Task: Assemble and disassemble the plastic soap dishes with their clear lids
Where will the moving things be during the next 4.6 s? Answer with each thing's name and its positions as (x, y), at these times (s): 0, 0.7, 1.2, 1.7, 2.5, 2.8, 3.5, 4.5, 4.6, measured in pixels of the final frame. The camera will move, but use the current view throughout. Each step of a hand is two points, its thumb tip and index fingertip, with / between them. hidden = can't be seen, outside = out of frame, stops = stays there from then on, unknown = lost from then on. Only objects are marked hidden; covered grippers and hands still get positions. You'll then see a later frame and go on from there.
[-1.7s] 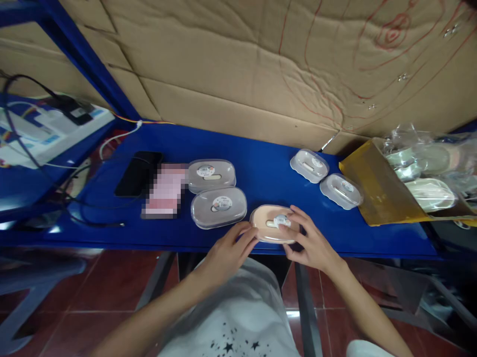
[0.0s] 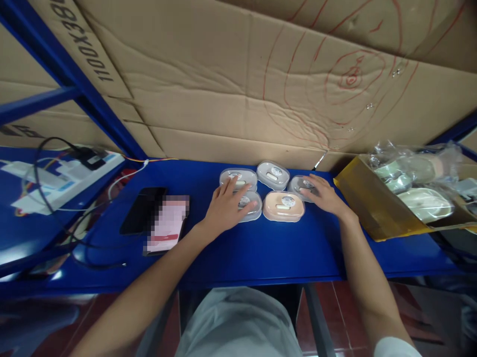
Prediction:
grey soap dish tray: (304, 187) (284, 204) stops
clear lid with sticker: (239, 178) (245, 178) (245, 176) (248, 174) (244, 179) (244, 179) (245, 173) (243, 166) (243, 166)
clear lid with sticker: (305, 184) (284, 200) (284, 200) (284, 200) (284, 200) (284, 200) (284, 200) (279, 194) (276, 184)
left hand: (253, 203)/(249, 185) (247, 186)/(247, 173) (249, 183)/(246, 169) (249, 181)/(246, 166) (223, 216)/(214, 193) (249, 198)/(250, 179) (250, 166)/(249, 159) (261, 207)/(270, 185) (266, 196)/(272, 177)
right hand: (302, 189)/(301, 178) (274, 177)/(273, 168) (285, 185)/(277, 173) (279, 180)/(276, 168) (279, 175)/(277, 168) (280, 175)/(277, 168) (278, 182)/(274, 180) (282, 212)/(269, 186) (282, 205)/(271, 181)

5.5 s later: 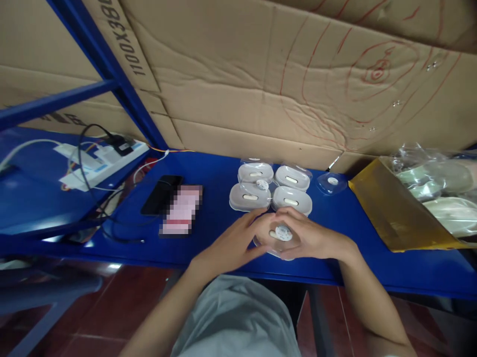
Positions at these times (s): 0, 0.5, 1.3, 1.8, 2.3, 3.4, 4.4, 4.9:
peach soap dish tray: (277, 239) (270, 236) (272, 235) (272, 237) (272, 237) (322, 180) (361, 215) (361, 215)
grey soap dish tray: (250, 197) (250, 197) (250, 197) (250, 197) (249, 207) (243, 184) (221, 187) (221, 187)
grey soap dish tray: (292, 200) (292, 200) (292, 200) (287, 201) (288, 200) (291, 202) (287, 194) (288, 187)
clear lid with sticker: (279, 234) (275, 227) (318, 189) (324, 193) stops
left hand: (268, 247)/(277, 214) (265, 250)/(258, 210) (265, 251)/(268, 225) (257, 231)/(253, 209) (242, 222)/(249, 209) (235, 193)/(238, 184) (262, 179)/(261, 171) (260, 169)/(261, 165)
right hand: (283, 260)/(268, 224) (274, 240)/(263, 217) (311, 186)/(321, 178) (274, 209)/(271, 194) (281, 210)/(275, 205) (316, 187)/(317, 178) (284, 215)/(281, 199) (295, 197)/(292, 188)

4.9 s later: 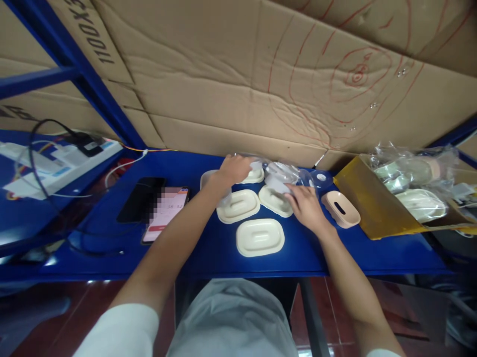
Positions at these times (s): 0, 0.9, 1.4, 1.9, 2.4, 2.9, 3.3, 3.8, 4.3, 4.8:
grey soap dish tray: (250, 166) (237, 168) stops
grey soap dish tray: (209, 181) (209, 181) (209, 181) (209, 181) (209, 181) (205, 190) (218, 178) (232, 187) (232, 194) (232, 194)
grey soap dish tray: (282, 173) (282, 173) (286, 172) (273, 167) stops
grey soap dish tray: (279, 185) (294, 152) (315, 161) (319, 171) (325, 177) stops
cream soap dish base: (260, 237) (260, 237) (260, 237) (260, 237) (260, 237) (260, 237) (260, 237) (260, 237) (257, 253) (259, 252)
cream soap dish base: (238, 205) (238, 205) (238, 205) (238, 205) (236, 214) stops
cream soap dish base: (276, 202) (276, 202) (276, 202) (276, 202) (276, 202) (276, 202) (276, 202) (273, 206) (276, 215) (275, 213)
clear lid with sticker: (253, 188) (253, 188) (253, 188) (253, 188) (282, 194) (304, 192) (307, 194) (303, 198) stops
left hand: (250, 167)/(251, 163) (273, 177)/(285, 176) (284, 181)/(286, 177) (269, 170)/(276, 164) (244, 232)/(252, 219) (221, 203)/(216, 185) (224, 185)/(216, 170) (226, 205)/(228, 191) (232, 226)/(243, 216) (229, 227)/(234, 212)
right hand: (286, 194)/(282, 186) (297, 163)/(299, 158) (317, 169)/(316, 166) (314, 177)/(312, 171) (270, 207)/(265, 198) (305, 174)/(302, 170) (288, 179)/(282, 176) (253, 221)/(248, 212) (268, 273)/(259, 252) (278, 229)/(274, 213)

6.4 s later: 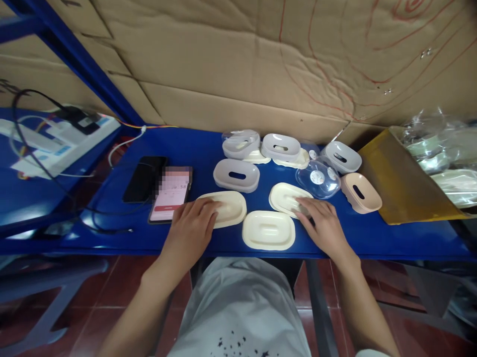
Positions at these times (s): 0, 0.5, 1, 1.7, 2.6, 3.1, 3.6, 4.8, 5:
grey soap dish tray: (236, 176) (236, 176) (239, 175) (241, 172) (234, 175) (234, 175) (240, 175) (232, 206) (232, 207)
cream soap dish base: (268, 230) (272, 221) (273, 221) (273, 221) (276, 223) (280, 225) stops
cream soap dish base: (291, 199) (319, 218) (322, 218) (322, 218) (322, 218) (325, 216) stops
clear lid with sticker: (316, 178) (316, 178) (302, 178) (282, 186) (282, 186) (282, 186) (282, 186) (254, 174) (254, 177)
left hand: (214, 213)/(221, 206) (247, 227)/(254, 216) (234, 186)/(240, 173) (235, 179)/(237, 176) (224, 226)/(230, 215) (224, 221)/(229, 205) (230, 187)/(234, 177) (227, 223)/(224, 194) (226, 224)/(228, 199)
right hand: (297, 215)/(294, 199) (340, 241)/(325, 228) (302, 188)/(302, 169) (327, 184)/(323, 165) (286, 242)/(277, 233) (305, 213)/(297, 209) (303, 224)/(295, 217) (267, 198)/(260, 191) (264, 187)/(259, 180)

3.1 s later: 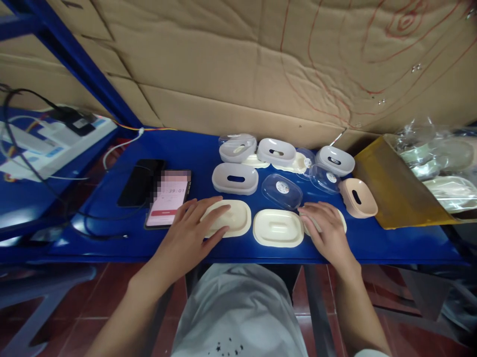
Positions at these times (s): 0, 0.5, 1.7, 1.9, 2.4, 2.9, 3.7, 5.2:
grey soap dish tray: (235, 178) (240, 179) (232, 211) (232, 212) (231, 211) (239, 202) (241, 203) (237, 186)
clear lid with sticker: (282, 190) (282, 190) (255, 178) (255, 181) (274, 182) (262, 188) (245, 198) (237, 183)
left hand: (224, 225)/(229, 209) (229, 190)/(234, 180) (226, 227)/(225, 198) (226, 228)/(228, 204) (225, 228)/(226, 202) (232, 212)/(227, 172) (231, 213)/(235, 192) (206, 196)/(214, 177)
right hand: (305, 218)/(298, 213) (303, 228)/(295, 222) (268, 203)/(261, 195) (264, 192)/(260, 184) (269, 196)/(266, 177) (266, 209)/(265, 180) (259, 216)/(252, 196) (305, 202)/(293, 181)

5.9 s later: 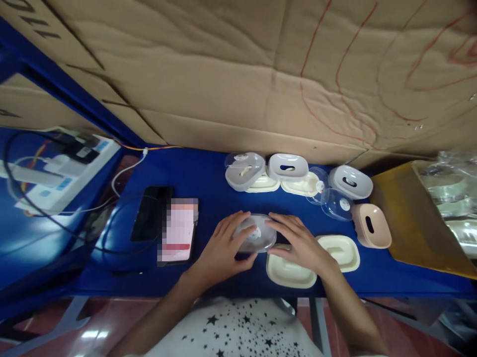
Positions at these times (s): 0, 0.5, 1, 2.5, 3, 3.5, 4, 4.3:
grey soap dish tray: (254, 234) (259, 233) (247, 221) (232, 210) stops
grey soap dish tray: (288, 167) (288, 167) (288, 167) (276, 233) (279, 237) stops
clear lid with sticker: (241, 161) (241, 161) (241, 161) (241, 161) (243, 161) (283, 203) (277, 237) (278, 237)
clear lid with sticker: (255, 231) (259, 231) (249, 219) (232, 208) stops
left hand: (252, 249)/(256, 229) (256, 246)/(263, 228) (243, 236)/(245, 217) (261, 249)/(264, 241) (264, 257)/(264, 247) (261, 253)/(267, 241) (265, 257)/(269, 234) (266, 254)/(269, 233)
right hand: (270, 250)/(265, 221) (273, 248)/(269, 215) (285, 217)/(279, 194) (289, 246)/(274, 234) (244, 178)/(240, 159) (285, 220)/(285, 189) (286, 259)/(278, 236) (283, 261)/(275, 236)

